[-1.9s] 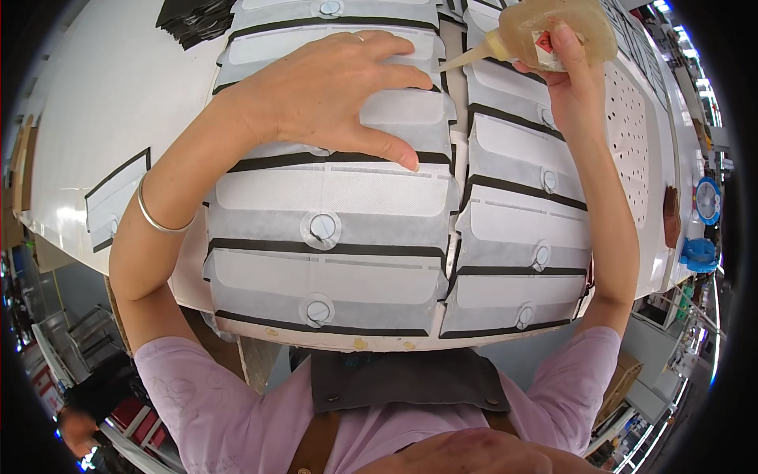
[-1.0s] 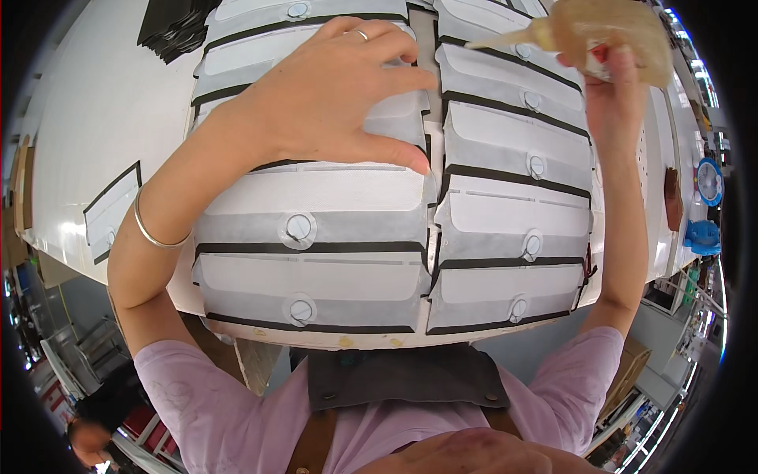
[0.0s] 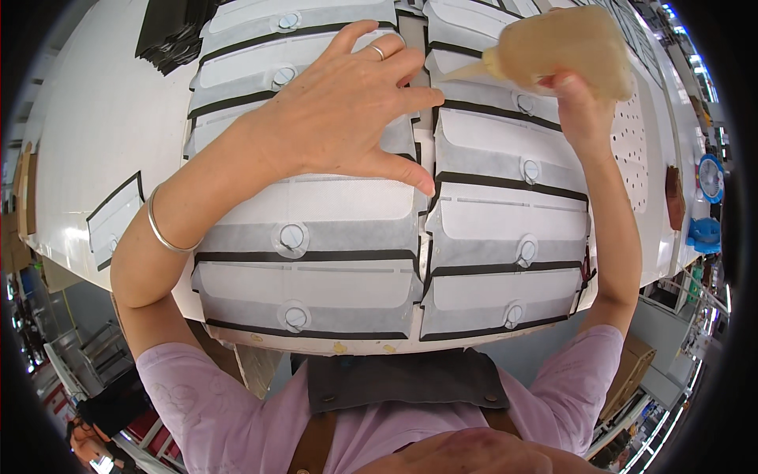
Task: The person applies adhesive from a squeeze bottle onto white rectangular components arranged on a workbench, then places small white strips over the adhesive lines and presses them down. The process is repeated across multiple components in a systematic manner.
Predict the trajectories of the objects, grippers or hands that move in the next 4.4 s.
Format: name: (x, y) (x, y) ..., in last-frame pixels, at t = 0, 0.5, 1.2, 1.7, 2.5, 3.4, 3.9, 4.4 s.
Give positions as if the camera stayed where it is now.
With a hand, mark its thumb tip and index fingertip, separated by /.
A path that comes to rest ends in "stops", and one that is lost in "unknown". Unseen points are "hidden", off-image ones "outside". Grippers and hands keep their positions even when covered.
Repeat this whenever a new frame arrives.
translucent squeeze bottle of yellow glue: (561, 52) (533, 15) outside outside outside outside (606, 3) hidden
left hand: (413, 192)/(429, 100) (356, 68)/(357, 17) (370, 87)/(370, 25) (373, 83)/(371, 25) (391, 80)/(393, 24) (419, 107)/(421, 43) (419, 109)/(422, 41) (195, 227)/(170, 152)

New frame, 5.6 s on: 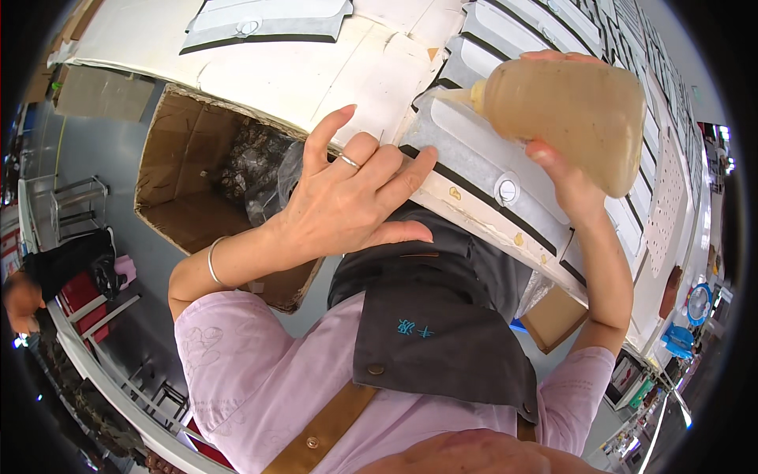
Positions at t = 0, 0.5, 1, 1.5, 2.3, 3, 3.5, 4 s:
translucent squeeze bottle of yellow glue: (563, 113) (662, 102) hidden hidden (578, 68) (585, 34) (588, 16) (575, 9)
left hand: (428, 240)/(431, 153) (427, 241)/(427, 156) (460, 255)/(472, 188) (474, 233)/(474, 152) (477, 213)/(472, 118) (477, 207)/(477, 114) (498, 159)/(479, 74) (489, 159)/(476, 78)
right hand: (542, 128)/(544, 65) (696, 137)/(665, 74) unknown

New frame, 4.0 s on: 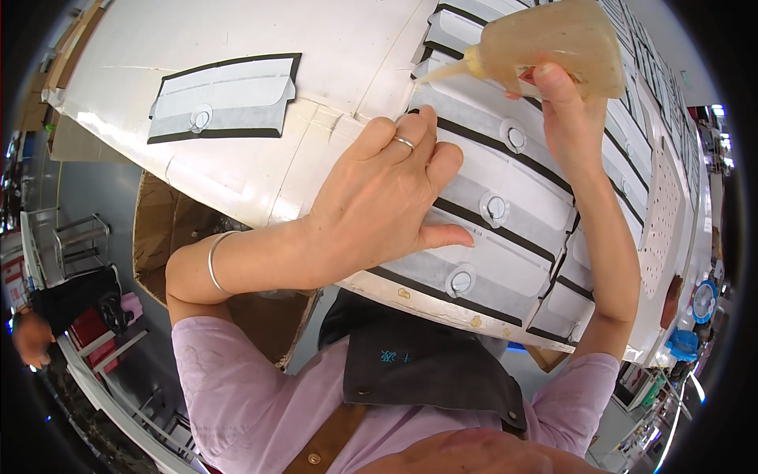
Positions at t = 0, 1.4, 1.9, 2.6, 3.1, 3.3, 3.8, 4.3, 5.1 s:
translucent squeeze bottle of yellow glue: (550, 50) hidden (537, 9) (527, 0) hidden outside outside outside (700, 251)
left hand: (449, 240)/(430, 158) (462, 194)/(437, 109) (473, 157)/(439, 74) (469, 157)/(439, 80) (477, 134)/(444, 58) (487, 99)/(452, 39) (493, 86)/(450, 33) (492, 91)/(451, 31) (477, 67)/(466, 12)

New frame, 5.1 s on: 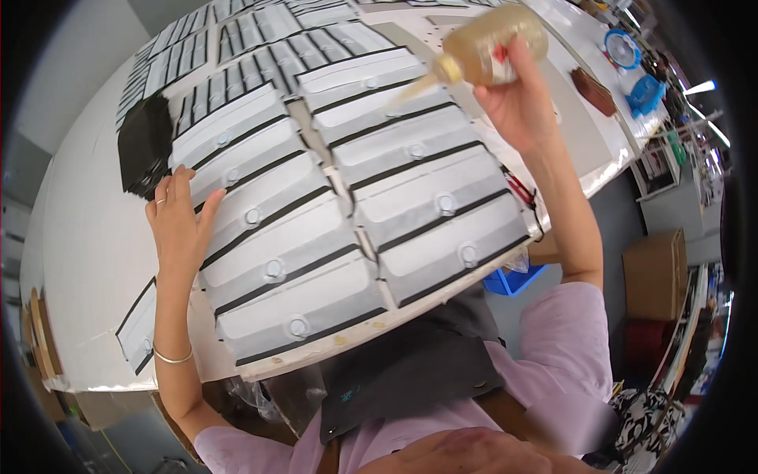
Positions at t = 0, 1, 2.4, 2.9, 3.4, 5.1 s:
translucent squeeze bottle of yellow glue: (495, 47) (570, 161) (604, 109) (612, 105) (620, 101) (594, 66)
left hand: (219, 193)/(188, 170) (499, 290)/(504, 229) (494, 280)/(501, 221) (477, 229)/(476, 183) (488, 230)/(488, 181) (488, 229)/(484, 180)
right hand: (522, 40)/(486, 27) (582, 169)/(555, 144) (620, 117)/(602, 97) unknown

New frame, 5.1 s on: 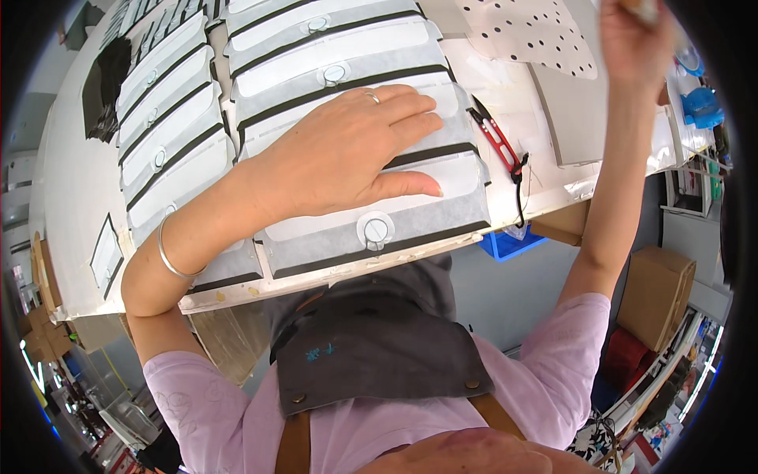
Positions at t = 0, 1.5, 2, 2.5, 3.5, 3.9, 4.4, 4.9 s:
translucent squeeze bottle of yellow glue: (642, 9) outside outside outside outside outside outside outside
left hand: (423, 191)/(433, 118) (408, 108)/(410, 59) (396, 44)/(384, 11) (397, 49)/(385, 11) (352, 1)/outside (378, 1)/outside stops

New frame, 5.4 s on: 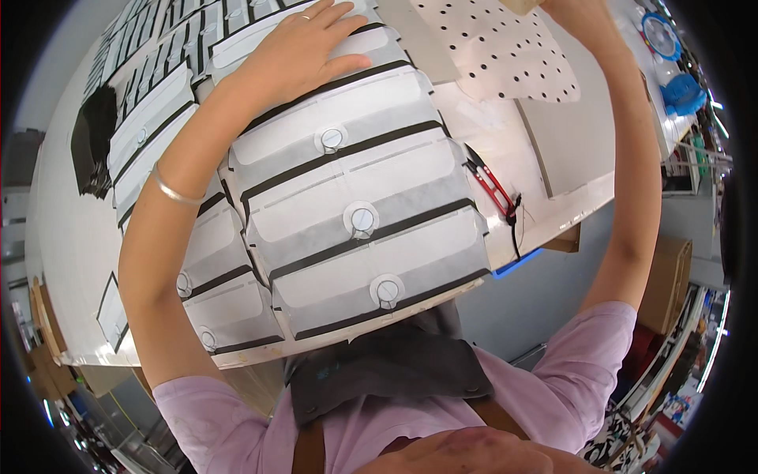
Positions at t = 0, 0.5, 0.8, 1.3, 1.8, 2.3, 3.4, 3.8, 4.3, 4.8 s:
translucent squeeze bottle of yellow glue: (523, 5) (534, 24) (539, 35) stops
small white strip: hidden hidden hidden (487, 94) (420, 225) (301, 291) (311, 307) (304, 293) (303, 285) (294, 296)
small white strip: hidden hidden hidden hidden hidden hidden (334, 383) (346, 376) stops
left hand: (347, 65)/(347, 22) outside outside (228, 357)/(251, 357) (388, 246)/(386, 206) (307, 311)/(307, 286) (314, 378)/(316, 377) (322, 370)/(323, 371) (326, 365)/(323, 369) (321, 365)/(314, 375)
right hand: outside (514, 40)/(517, 25) (470, 106)/(497, 97) (486, 108)/(492, 105) (428, 225)/(423, 217) (329, 297)/(327, 271) (317, 294)/(322, 283) (298, 277)/(306, 264) (299, 272)/(309, 258) (321, 285)/(291, 280)

